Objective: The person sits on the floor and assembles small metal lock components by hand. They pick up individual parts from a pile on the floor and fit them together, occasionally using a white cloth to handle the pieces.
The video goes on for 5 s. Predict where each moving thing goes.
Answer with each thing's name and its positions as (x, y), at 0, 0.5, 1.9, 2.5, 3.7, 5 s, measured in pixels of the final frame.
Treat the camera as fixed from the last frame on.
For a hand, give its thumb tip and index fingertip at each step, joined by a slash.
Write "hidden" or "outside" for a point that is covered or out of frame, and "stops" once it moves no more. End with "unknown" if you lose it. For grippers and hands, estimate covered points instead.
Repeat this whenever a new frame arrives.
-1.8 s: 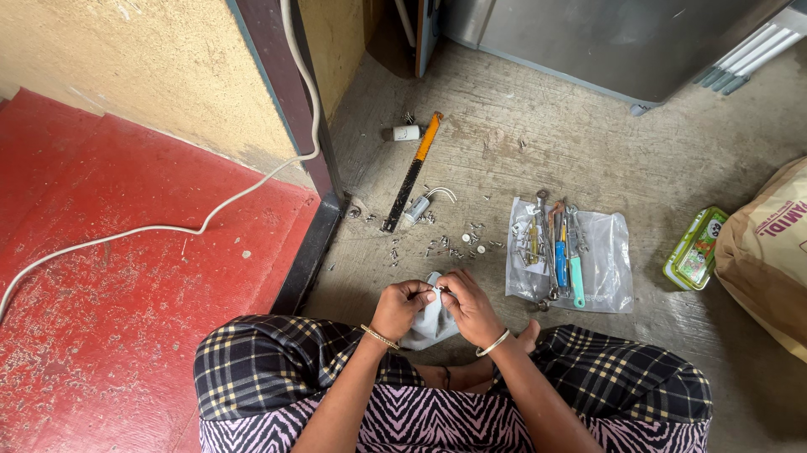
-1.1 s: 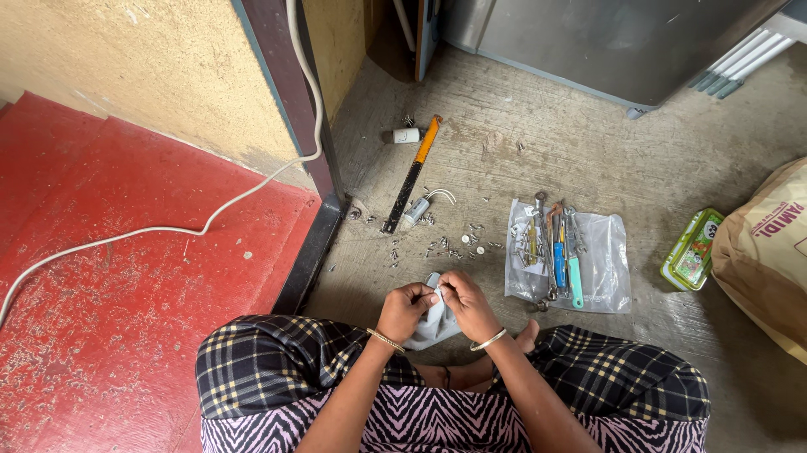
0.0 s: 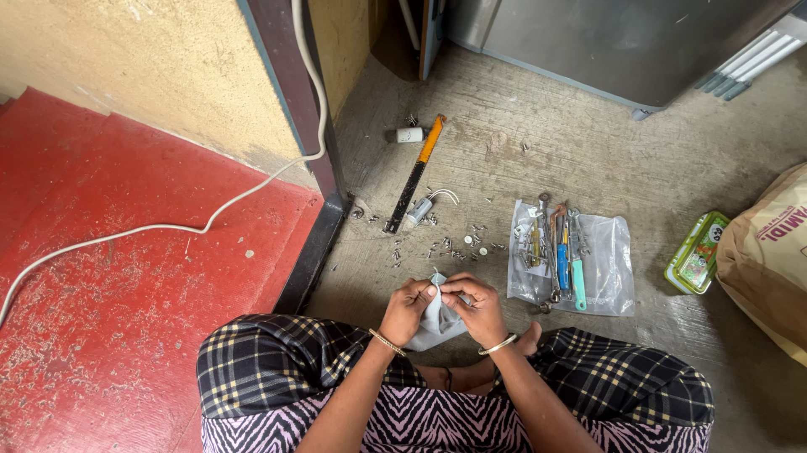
left hand: (437, 289)/(434, 296) (439, 292)/(435, 297) (435, 287)/(437, 295) (413, 287)/(404, 282) (432, 295)/(413, 263) (429, 314)/(441, 308)
right hand: (443, 298)/(442, 290) (445, 290)/(448, 292) (441, 292)/(439, 287) (453, 289)/(453, 279) (440, 293)/(441, 288) (484, 240)/(482, 231)

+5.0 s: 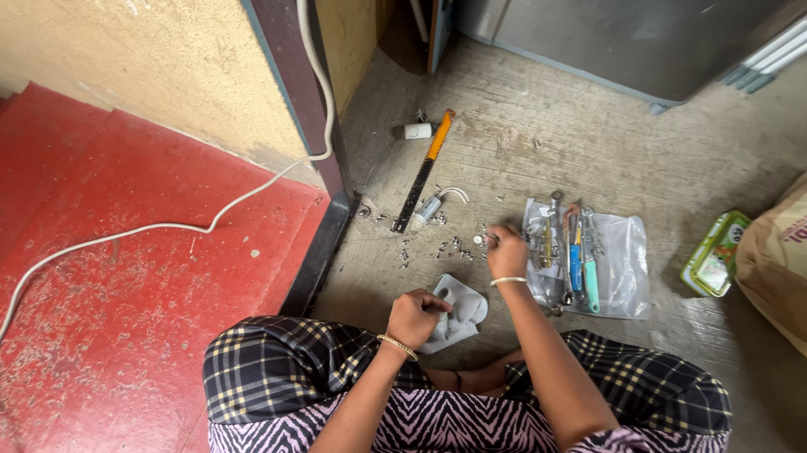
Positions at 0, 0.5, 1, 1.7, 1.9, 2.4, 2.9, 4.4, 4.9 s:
white cloth: (454, 315) (454, 315) (454, 315) (454, 315) (454, 315) (440, 325) stops
small metal screw: hidden (477, 241) (436, 281) (435, 291) (436, 292) (446, 285) (444, 288) (441, 291) hidden
left hand: (435, 314)/(447, 308) (442, 313)/(446, 304) (434, 289)/(434, 277) (442, 296)/(419, 295) (440, 296)/(425, 290) (432, 295)/(434, 277) (439, 299)/(423, 284) (440, 301)/(442, 298) (439, 308)/(442, 301)
right hand: (490, 238)/(489, 229) (477, 242)/(471, 233) (441, 293)/(441, 279) (444, 304)/(440, 292) (445, 301)/(444, 290) (451, 293)/(450, 283) (450, 299)/(446, 289) (449, 296)/(448, 294) (448, 297)/(454, 293)

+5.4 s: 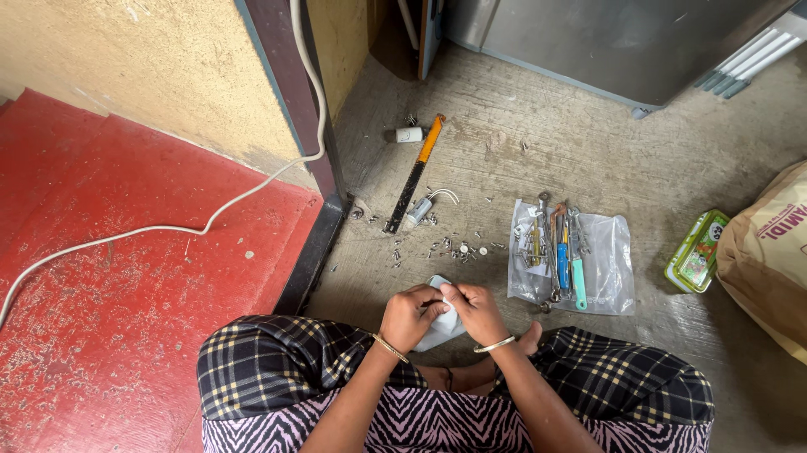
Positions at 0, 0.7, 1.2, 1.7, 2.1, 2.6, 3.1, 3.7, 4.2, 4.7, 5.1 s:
left hand: (449, 307)/(442, 297) (430, 295)/(427, 304) (436, 295)/(433, 297) (440, 304)/(436, 301) (430, 287)/(429, 294) (435, 296)/(435, 296) (436, 303)/(432, 296) (431, 289)/(435, 285) (431, 287)/(428, 292) (428, 285)/(436, 290) (434, 289)/(441, 291)
right hand: (446, 289)/(453, 305) (444, 302)/(437, 286) (450, 302)/(445, 293) (446, 308)/(455, 309) (442, 297)/(441, 284) (447, 297)/(444, 291) (443, 290)/(441, 295) (438, 294)/(441, 290) (434, 296)/(435, 288) (443, 298)/(448, 291) (441, 287)/(444, 282)

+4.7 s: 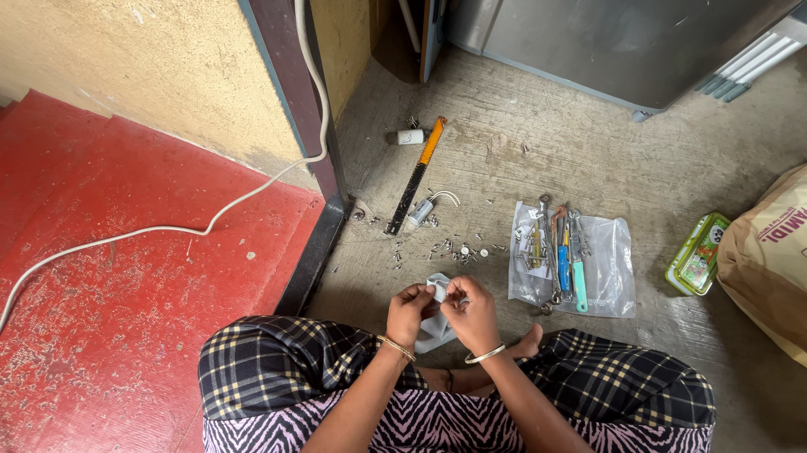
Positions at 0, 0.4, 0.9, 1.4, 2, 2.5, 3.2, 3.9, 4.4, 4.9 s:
small metal screw: (443, 291) (440, 289) (436, 293) (517, 237) hidden hidden hidden hidden hidden hidden
small metal screw: hidden hidden hidden hidden (475, 242) (424, 287) (433, 291) (444, 287) (438, 288) (431, 288)
left hand: (430, 287)/(438, 292) (436, 291)/(443, 293) (434, 292)/(439, 295) (426, 283)/(422, 292) (428, 281)/(431, 289) (428, 285)/(434, 287) (429, 291)/(426, 285) (442, 297)/(433, 297) (440, 301)/(437, 293) (435, 295)/(432, 292)
right hand: (445, 300)/(450, 293) (444, 289)/(447, 284) (440, 298)/(441, 294) (522, 242)/(519, 229) (479, 243)/(473, 239) (435, 291)/(434, 285) (437, 290)/(454, 283) (448, 288)/(456, 271) (444, 282)/(454, 279) (439, 288)/(446, 281)

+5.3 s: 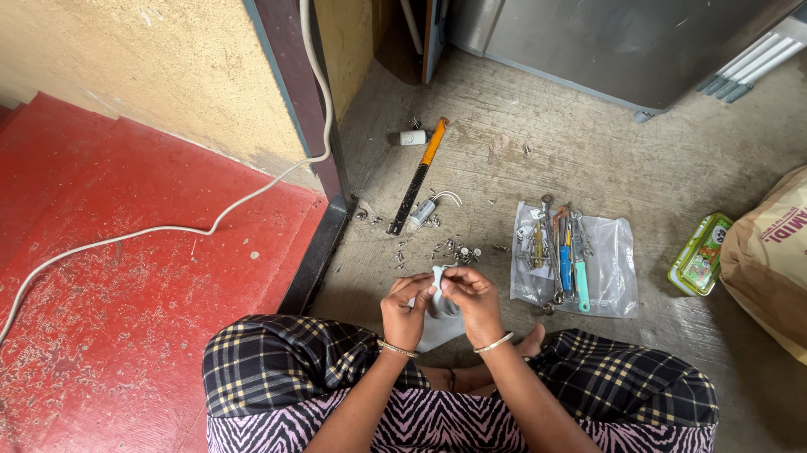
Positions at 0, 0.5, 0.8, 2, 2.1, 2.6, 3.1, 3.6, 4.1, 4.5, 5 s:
small metal screw: (433, 284) (435, 284) (432, 285) (499, 257) (526, 246) hidden hidden hidden hidden hidden hidden
small metal screw: hidden hidden hidden hidden hidden (493, 246) (448, 278) (437, 284) stops
left hand: (433, 290)/(433, 280) (436, 291)/(432, 288) (429, 283)/(425, 290) (442, 302)/(444, 291) (437, 306)/(447, 280) (438, 304)/(436, 295) (428, 290)/(421, 264) (429, 298)/(387, 258) (427, 294)/(384, 255) (427, 295)/(397, 254) (431, 290)/(415, 262)
right hand: (445, 283)/(446, 275) (441, 288)/(444, 284) (438, 295)/(439, 288) (502, 257)/(505, 271) (522, 245)/(529, 250) (500, 255)/(492, 249) (452, 279)/(451, 270) (444, 288)/(441, 281) (441, 284)/(451, 280) (442, 282)/(454, 269) (444, 290)/(440, 282)

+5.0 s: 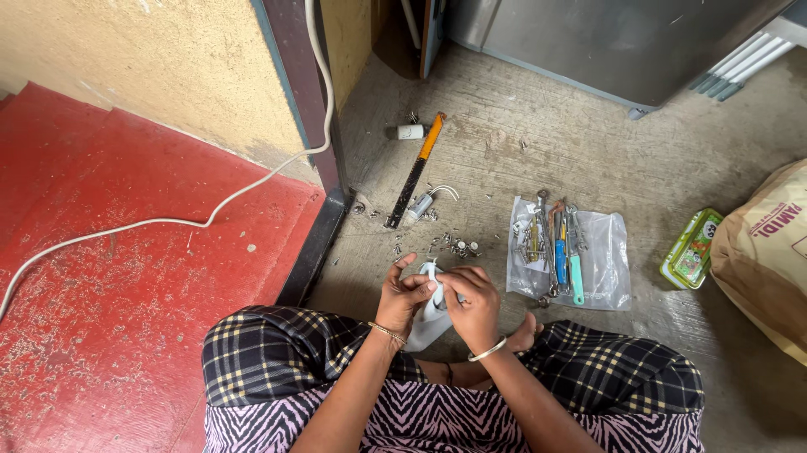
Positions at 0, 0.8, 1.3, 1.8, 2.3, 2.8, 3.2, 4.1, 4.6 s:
white cloth: (429, 312) (432, 308) (432, 309) (432, 311) (431, 313) (434, 311) (440, 312) (444, 307) (444, 314)
small metal screw: (435, 278) (430, 281) (427, 281) (425, 280) (426, 280) (418, 274) (427, 277) (445, 295) (438, 286)
left hand: (432, 284)/(415, 256) (430, 283)/(427, 271) (422, 277)/(421, 273) (429, 280)/(427, 274) (429, 282)/(432, 276) (425, 277)/(428, 272) (433, 281)/(435, 275) (453, 306)/(450, 296) (452, 296)/(443, 289)
right hand: (445, 283)/(441, 275) (437, 290)/(438, 283) (432, 292)/(435, 283) (436, 297)/(437, 293) (437, 292)/(442, 290) (580, 289)/(588, 286) (591, 415)/(594, 422) (468, 304)/(459, 305) (501, 303)/(499, 296)

